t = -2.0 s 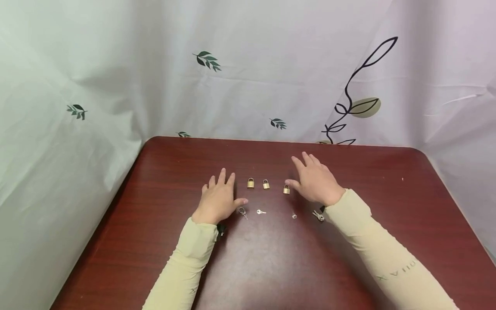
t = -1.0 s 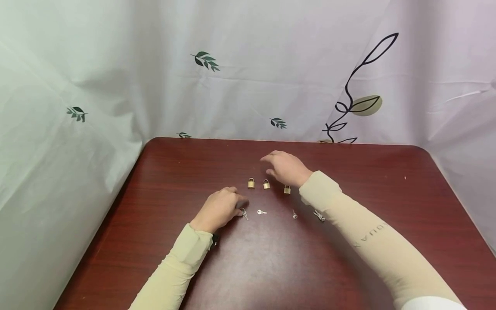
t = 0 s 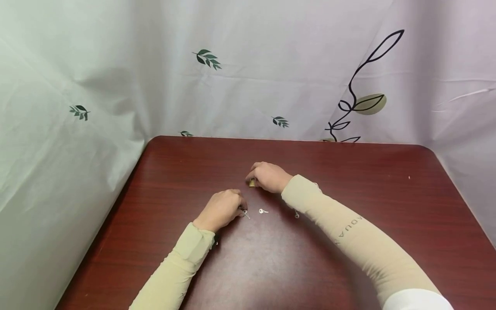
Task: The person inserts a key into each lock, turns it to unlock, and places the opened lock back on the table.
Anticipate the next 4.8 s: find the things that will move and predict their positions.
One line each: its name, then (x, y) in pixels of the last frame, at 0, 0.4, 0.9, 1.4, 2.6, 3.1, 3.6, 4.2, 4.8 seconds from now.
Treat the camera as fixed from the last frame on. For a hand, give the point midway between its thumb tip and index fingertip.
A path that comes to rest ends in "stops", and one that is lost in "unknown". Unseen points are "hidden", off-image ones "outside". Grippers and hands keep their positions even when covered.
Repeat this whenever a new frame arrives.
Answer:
small silver key on a ring: (246, 213) (247, 212) (245, 209) (243, 202) (242, 191) (243, 190) stops
left hand: (241, 216) (239, 216) (235, 211) (233, 205) (235, 192) (238, 190) stops

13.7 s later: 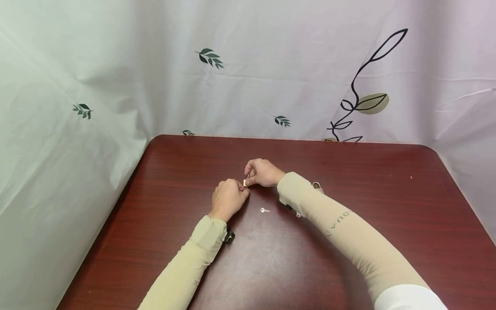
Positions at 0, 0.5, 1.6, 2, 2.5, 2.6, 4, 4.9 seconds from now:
small silver key: (264, 210) (264, 210) (264, 210) (264, 210) (266, 210) (266, 210) hidden (260, 184)
left hand: (243, 194) (243, 195) (244, 196) (256, 206) (261, 212) (260, 212) (257, 207) (257, 187)
right hand: (242, 180) (243, 183) (255, 169) (263, 172) (263, 183) (263, 183) (264, 186) (264, 179)

